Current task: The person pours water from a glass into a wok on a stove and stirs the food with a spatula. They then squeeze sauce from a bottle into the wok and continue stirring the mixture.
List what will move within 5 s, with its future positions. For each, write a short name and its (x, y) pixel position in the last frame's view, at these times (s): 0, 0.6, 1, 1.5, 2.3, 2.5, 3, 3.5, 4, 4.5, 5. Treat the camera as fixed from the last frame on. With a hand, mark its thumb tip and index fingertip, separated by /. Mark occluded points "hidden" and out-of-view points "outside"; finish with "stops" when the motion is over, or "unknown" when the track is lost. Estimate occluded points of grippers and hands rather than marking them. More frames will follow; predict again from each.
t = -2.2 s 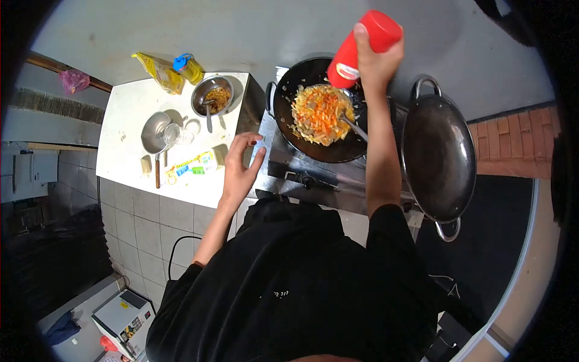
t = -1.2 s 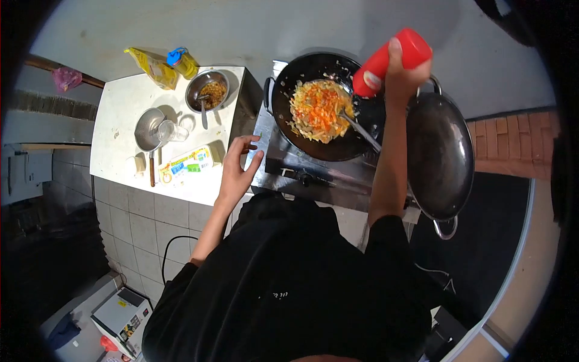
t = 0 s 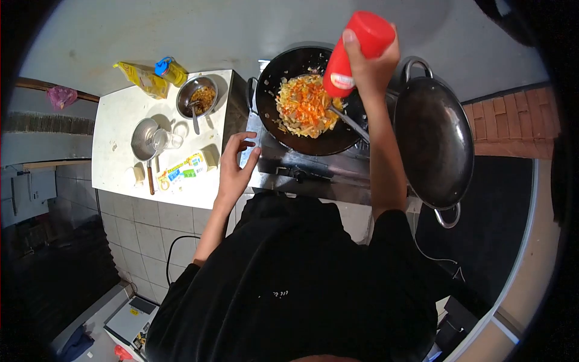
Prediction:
red squeeze bottle: (356, 54) (328, 50) (342, 61) (415, 65) (411, 64) (414, 66) (407, 77) (367, 48) (357, 54) (386, 58) (391, 66)
left hand: (259, 150)/(254, 137) (249, 152)/(245, 139) (238, 156)/(234, 143) (246, 153)/(243, 144) (252, 149)/(249, 140) (256, 148)/(254, 139) (259, 149)/(257, 140) (255, 150)/(253, 142) (244, 152)/(243, 143) (264, 151)/(262, 143) (269, 150)/(267, 143)
right hand: (339, 32)/(363, 25) (315, 25)/(339, 19) (366, 39)/(369, 38) (463, 57)/(441, 47) (446, 48)/(436, 47) (448, 51)/(440, 51) (440, 60)/(429, 62) (396, 29)/(387, 32) (383, 28)/(374, 32) (410, 36)/(401, 39) (412, 44)/(404, 47)

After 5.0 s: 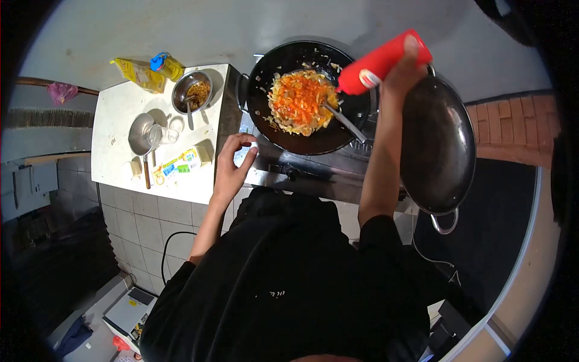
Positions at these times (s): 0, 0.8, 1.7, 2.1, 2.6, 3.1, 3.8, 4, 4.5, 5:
red squeeze bottle: (384, 62) (343, 39) (190, 109) (158, 96) (146, 91) (160, 93) stops
slotted metal spatula: (337, 115) (337, 115) (337, 115) (337, 115) (337, 115) (337, 115) (338, 111) (334, 105) (325, 93) (317, 108)
left hand: (255, 150)/(253, 143) (244, 147)/(243, 138) (192, 136)/(167, 103) (168, 96)/(160, 90) (155, 84)/(140, 90) (167, 89)/(153, 91) (207, 105)/(201, 96) (233, 101)/(233, 96) (239, 96)/(237, 97) (240, 95)/(238, 98)
right hand: (410, 39)/(401, 42) (360, 10)/(357, 13) (213, 78)/(193, 89) (197, 108)/(189, 121) (244, 154)/(240, 151) (362, 142)/(371, 134) (351, 123)/(363, 114) (337, 114)/(347, 114) (343, 106)/(351, 108) (340, 111)/(347, 116)

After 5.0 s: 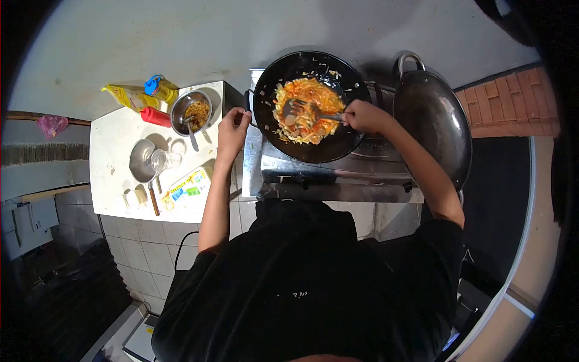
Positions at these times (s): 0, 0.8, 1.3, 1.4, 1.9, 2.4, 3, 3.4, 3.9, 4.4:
slotted metal spatula: (322, 116) (345, 102) (342, 102) (346, 98) (347, 88) (333, 63) (295, 65) (288, 71) (325, 101) (319, 112)
right hand: (347, 117)/(353, 121) (358, 101)/(365, 102) (351, 103)/(353, 101) (360, 110)/(357, 99) (375, 118)/(366, 95) (359, 80)/(350, 62) (317, 56)/(312, 52) (314, 62)/(306, 59) (356, 106)/(356, 102) (350, 133)/(344, 120)

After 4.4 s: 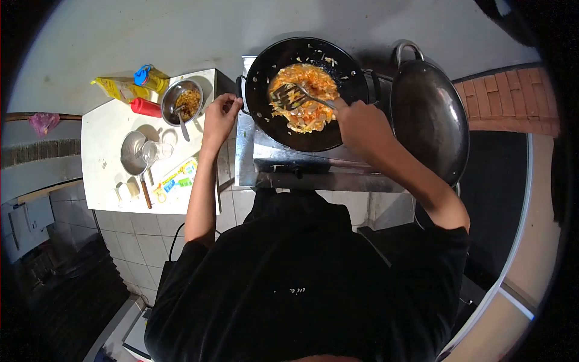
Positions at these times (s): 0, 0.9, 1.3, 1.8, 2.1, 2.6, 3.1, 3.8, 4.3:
slotted metal spatula: (314, 100) (346, 88) (327, 86) (342, 50) (337, 60) (331, 73) (320, 103) (335, 77) (309, 65)
right hand: (347, 121)/(341, 109) (373, 107)/(371, 98) (339, 84)/(343, 87) (358, 54)/(357, 53) (346, 62)/(348, 62) (342, 69)/(347, 68) (345, 95)/(343, 96) (357, 75)/(355, 72) (332, 56)/(327, 51)

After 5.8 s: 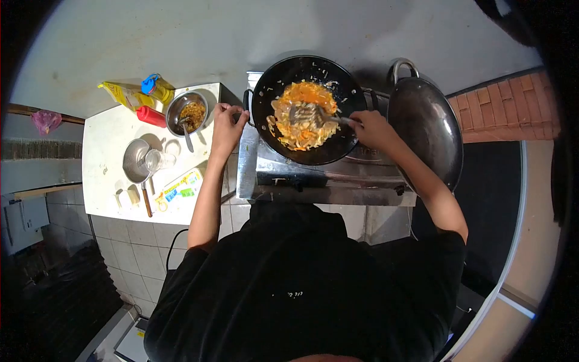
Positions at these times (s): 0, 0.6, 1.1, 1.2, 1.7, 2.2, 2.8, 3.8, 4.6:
slotted metal spatula: (331, 119) (312, 106) (320, 145) (327, 135) (335, 124) (333, 98) (346, 100) (327, 96) (353, 91)
right hand: (353, 123)/(352, 121) (333, 117)/(333, 116) (338, 173)/(331, 148) (344, 159)/(338, 137) (351, 152)/(347, 129) (344, 99)/(350, 95) (361, 93)/(371, 92) (348, 101)/(351, 104) (372, 108)/(374, 102)

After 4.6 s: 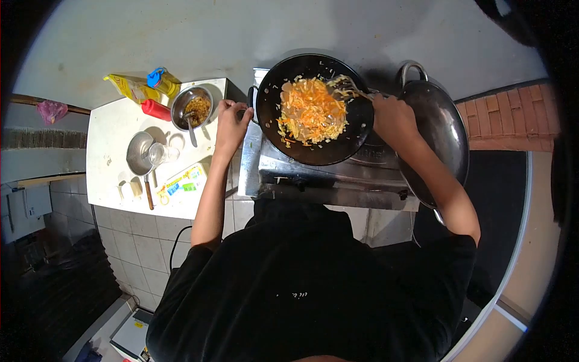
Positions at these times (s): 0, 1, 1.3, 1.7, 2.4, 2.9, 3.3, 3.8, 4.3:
slotted metal spatula: (359, 92) (341, 109) (331, 140) (323, 163) (319, 144) (325, 131) (301, 133) (306, 108) (353, 77)
right hand: (378, 110)/(380, 104) (356, 126)/(359, 120) (355, 171)/(353, 149) (337, 199)/(340, 175) (324, 174)/(330, 152) (330, 167)/(336, 146) (305, 167)/(313, 153) (309, 129)/(316, 116) (361, 88)/(361, 85)

